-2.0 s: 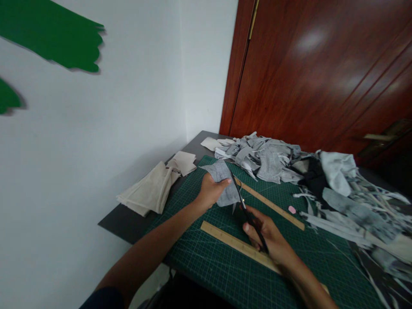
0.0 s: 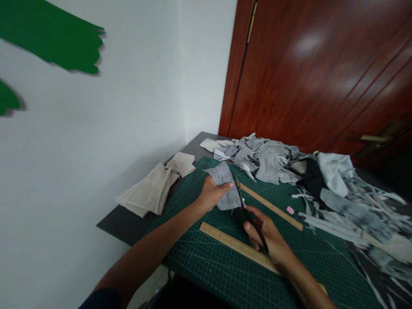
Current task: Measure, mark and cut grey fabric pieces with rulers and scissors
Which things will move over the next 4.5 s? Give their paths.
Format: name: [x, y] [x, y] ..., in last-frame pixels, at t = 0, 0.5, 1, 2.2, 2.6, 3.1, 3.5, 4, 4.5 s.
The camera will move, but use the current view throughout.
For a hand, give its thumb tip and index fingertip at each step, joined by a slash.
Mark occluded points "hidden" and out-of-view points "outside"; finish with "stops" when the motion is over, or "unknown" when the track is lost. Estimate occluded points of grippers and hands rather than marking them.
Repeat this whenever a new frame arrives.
grey fabric piece: [225, 186] [226, 187] [226, 186] [225, 185] [240, 195] [231, 197] [229, 199] [229, 196] [227, 196]
black scissors: [245, 209] [245, 209] [245, 209] [245, 207] [264, 198] [256, 202] [252, 205] [245, 208] [244, 209]
left hand: [234, 184]/[230, 178] [235, 184]/[231, 178] [235, 185]/[230, 180] [235, 185]/[230, 179] [249, 199]/[246, 193] [232, 176]/[230, 174] [230, 175]/[228, 178] stops
right hand: [240, 223]/[236, 209] [240, 224]/[235, 207] [240, 224]/[236, 208] [240, 220]/[238, 207] [249, 209]/[260, 194] [241, 215]/[248, 198] [241, 216]/[246, 202] [243, 222]/[239, 210] [241, 222]/[236, 211]

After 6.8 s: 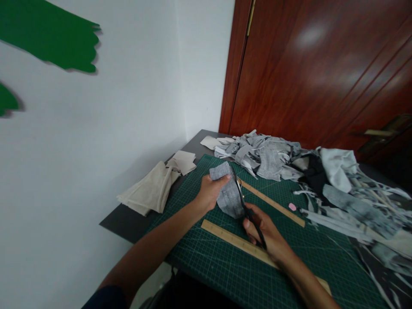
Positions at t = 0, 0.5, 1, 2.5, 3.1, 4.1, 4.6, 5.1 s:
left hand: [234, 176]/[228, 173] [234, 176]/[228, 174] [234, 176]/[228, 173] [231, 174]/[228, 175] [230, 174]/[227, 175] [234, 176]/[231, 178] [236, 178]/[233, 180] [238, 180]/[235, 182]

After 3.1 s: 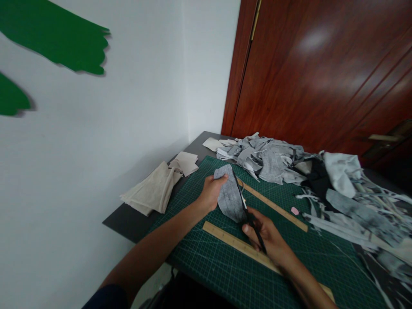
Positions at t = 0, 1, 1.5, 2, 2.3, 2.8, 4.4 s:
black scissors: [247, 210] [248, 210] [249, 209] [249, 209] [249, 209] [249, 209] [284, 193]
left hand: [232, 175]/[230, 177] [236, 178]/[234, 180] [238, 180]/[235, 182] [240, 182]/[237, 184] [240, 182]/[237, 184] [239, 183]/[237, 184] [229, 171]/[239, 176]
right hand: [239, 227]/[237, 212] [241, 223]/[240, 214] [243, 222]/[242, 212] [242, 222]/[241, 209] [242, 222]/[240, 210] [241, 222]/[240, 210] [275, 206]/[288, 194]

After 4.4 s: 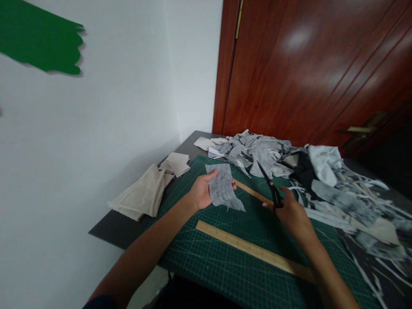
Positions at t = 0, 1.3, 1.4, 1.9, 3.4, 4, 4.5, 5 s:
grey fabric piece: [223, 187] [230, 211] [234, 216] [237, 214] [243, 218] stops
black scissors: [272, 187] [308, 199] [304, 197] [318, 208] stops
shorter wooden ruler: [257, 195] [257, 195] [257, 195] [257, 195] [257, 195] [263, 191] [292, 184] [261, 200]
left hand: [219, 169]/[229, 174] [228, 211]/[233, 208] [232, 215]/[240, 216] [231, 216]/[232, 207] [256, 266]/[251, 222] [255, 271]/[251, 223] [260, 295]/[258, 233] unknown
right hand: [265, 200]/[277, 187] [309, 207]/[306, 204] [294, 201]/[293, 195] [254, 206]/[255, 207] [260, 214]/[259, 208] [272, 200]/[268, 197] [292, 197]/[296, 193] [262, 215]/[267, 209]

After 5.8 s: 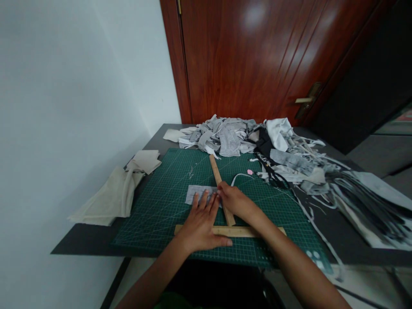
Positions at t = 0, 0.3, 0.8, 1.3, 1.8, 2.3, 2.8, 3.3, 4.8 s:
shorter wooden ruler: [221, 187] [230, 184] [231, 184] stops
pink tailor's chalk: [250, 172] [250, 172] [250, 172] [250, 172] [249, 171] [249, 170] [238, 172] hidden hidden
right hand: [220, 191]/[217, 190] [229, 187]/[231, 189] [228, 191]/[228, 189] [235, 189]/[236, 186] [250, 169]/[249, 170] [249, 170]/[248, 170] [238, 170]/[238, 170] [241, 174]/[237, 173] [233, 178]/[233, 169]

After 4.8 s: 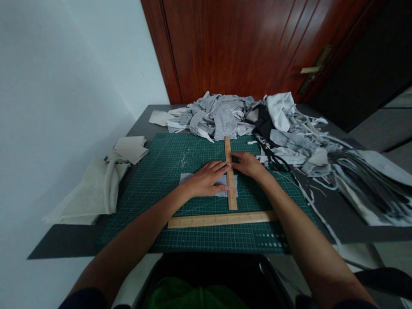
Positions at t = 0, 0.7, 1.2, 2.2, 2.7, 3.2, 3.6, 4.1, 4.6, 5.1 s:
left hand: [228, 188]/[232, 167] [220, 191]/[230, 176] [220, 193]/[229, 176] [227, 190]/[235, 173] [227, 189]/[232, 185] stops
right hand: [228, 164]/[229, 154] [228, 166]/[229, 155] [226, 166]/[230, 154] [230, 170]/[230, 158] [230, 172]/[229, 158] [231, 162]/[228, 156] stops

